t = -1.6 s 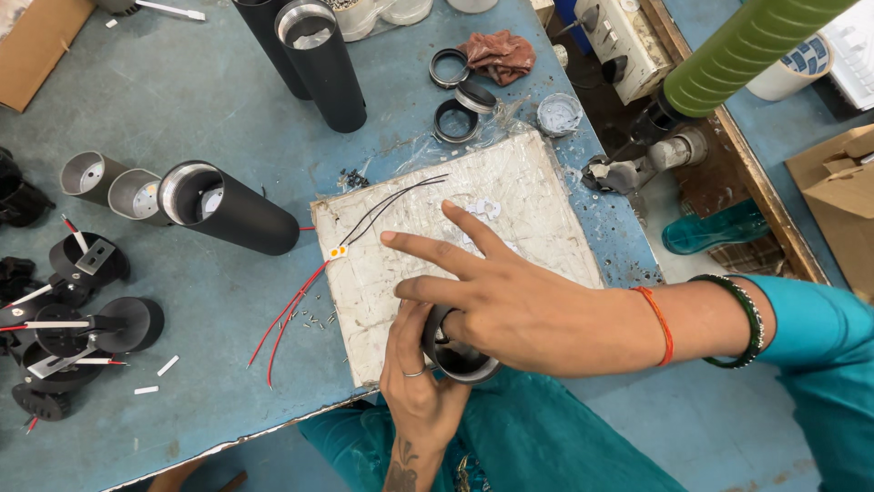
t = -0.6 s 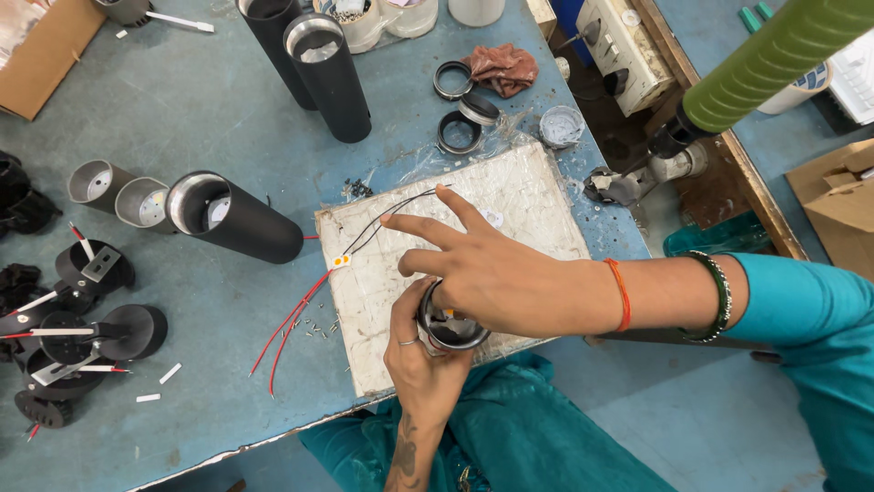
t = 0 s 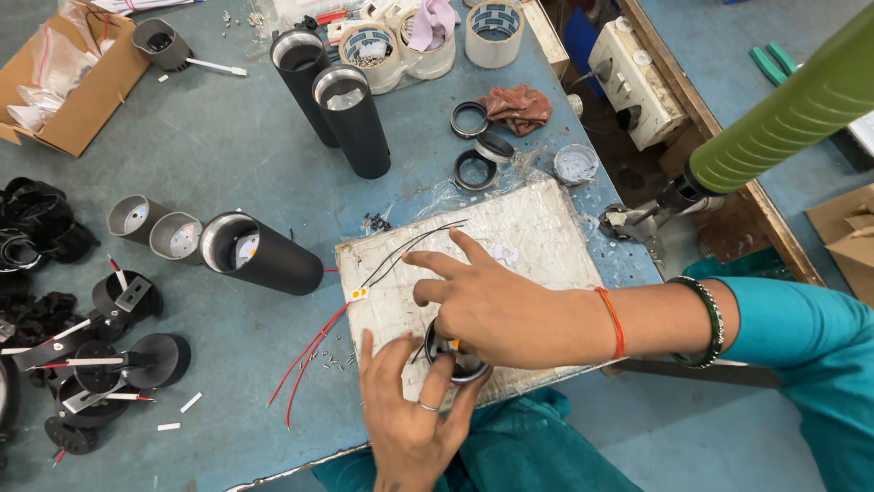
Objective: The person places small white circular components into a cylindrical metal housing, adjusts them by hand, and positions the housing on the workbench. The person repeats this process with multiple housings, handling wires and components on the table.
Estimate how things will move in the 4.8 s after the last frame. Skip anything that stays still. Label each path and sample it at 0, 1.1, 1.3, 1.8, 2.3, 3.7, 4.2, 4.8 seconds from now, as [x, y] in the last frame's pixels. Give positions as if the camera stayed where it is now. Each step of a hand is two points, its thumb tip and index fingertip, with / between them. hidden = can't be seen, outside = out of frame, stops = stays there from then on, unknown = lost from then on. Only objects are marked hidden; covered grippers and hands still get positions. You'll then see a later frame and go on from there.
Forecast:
left hand: [477, 379]/[448, 357] [459, 389]/[444, 355] [459, 387]/[443, 357] [453, 386]/[441, 358] [438, 375]/[437, 354] [449, 384]/[447, 357] [444, 383]/[441, 357] [450, 391]/[445, 358]
right hand: [467, 348]/[466, 339] [468, 338]/[474, 329] [482, 355]/[481, 337] [483, 372]/[456, 332] [481, 371]/[454, 319] [507, 385]/[469, 335] [550, 300]/[541, 289] [519, 315]/[515, 290]

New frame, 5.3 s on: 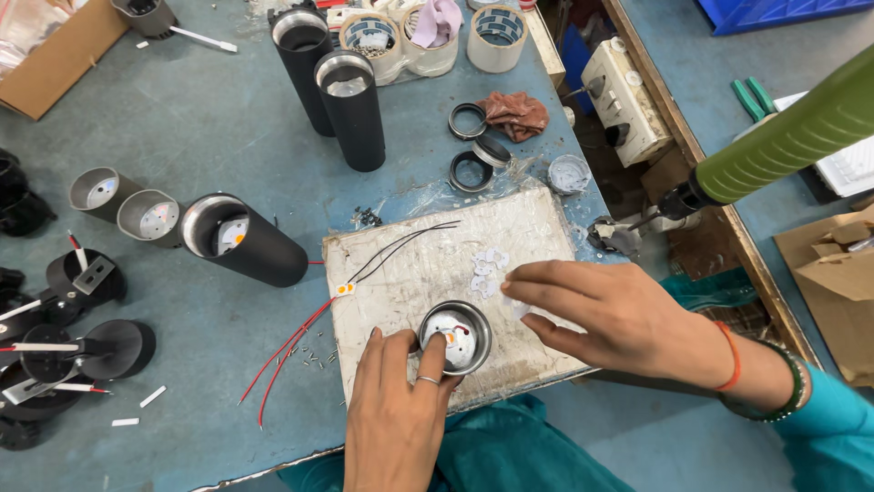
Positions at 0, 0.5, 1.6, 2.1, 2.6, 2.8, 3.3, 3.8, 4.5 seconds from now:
black cylindrical metal housing: [453, 339] [442, 355] [440, 344] stops
left hand: [452, 382]/[435, 336] [432, 401]/[410, 360] [454, 371]/[406, 328] [450, 364]/[409, 329] [452, 363]/[409, 330] [452, 365]/[409, 331] [452, 365]/[409, 331] [446, 365]/[420, 340] [448, 367]/[424, 338]
right hand: [529, 324]/[508, 287] [493, 398]/[417, 349] [456, 337]/[431, 327] [447, 333]/[430, 319] [439, 336]/[430, 324] [440, 335]/[427, 323] [442, 335]/[437, 323] [438, 339]/[442, 326] [444, 338]/[450, 325]

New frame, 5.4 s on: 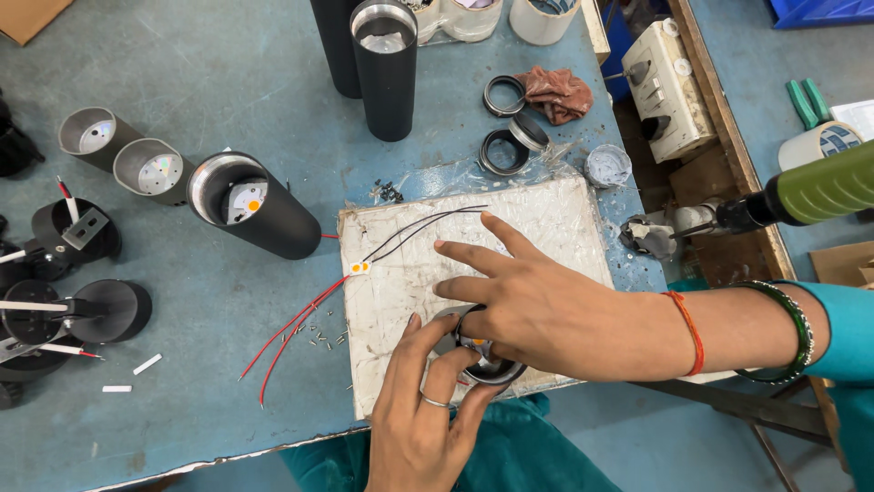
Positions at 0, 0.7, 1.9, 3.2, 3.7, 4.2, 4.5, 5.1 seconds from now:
small white circular plastic holder: [483, 351] [490, 330] [491, 335] [494, 341] [492, 341] [497, 341] [495, 336] [503, 345]
left hand: [490, 383]/[468, 352] [467, 371]/[466, 358] [470, 378]/[464, 374] [476, 388]/[474, 375] [477, 388]/[475, 375] [483, 392]/[480, 377] [488, 383]/[483, 370] [488, 394]/[488, 376]
right hand: [491, 354]/[482, 335] [530, 410]/[513, 342] [531, 381]/[518, 335] [539, 397]/[521, 341] [534, 402]/[516, 340] [548, 359]/[531, 340] [546, 356]/[539, 336] [521, 355]/[516, 333]

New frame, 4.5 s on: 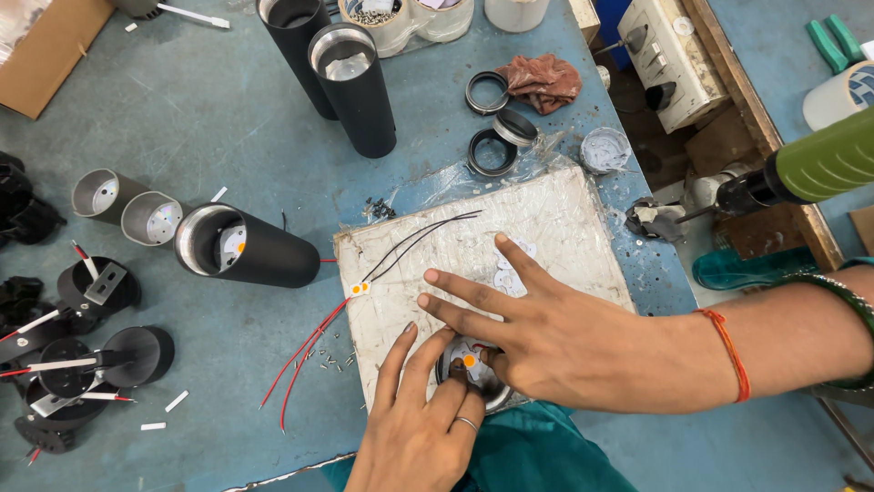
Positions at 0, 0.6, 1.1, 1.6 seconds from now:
left hand: [470, 411]/[465, 397] [469, 424]/[468, 404] [460, 418]/[464, 399] [488, 372]/[431, 319]
right hand: [523, 381]/[516, 359] [494, 384]/[489, 361] [481, 380]/[471, 364] [473, 378]/[473, 370]

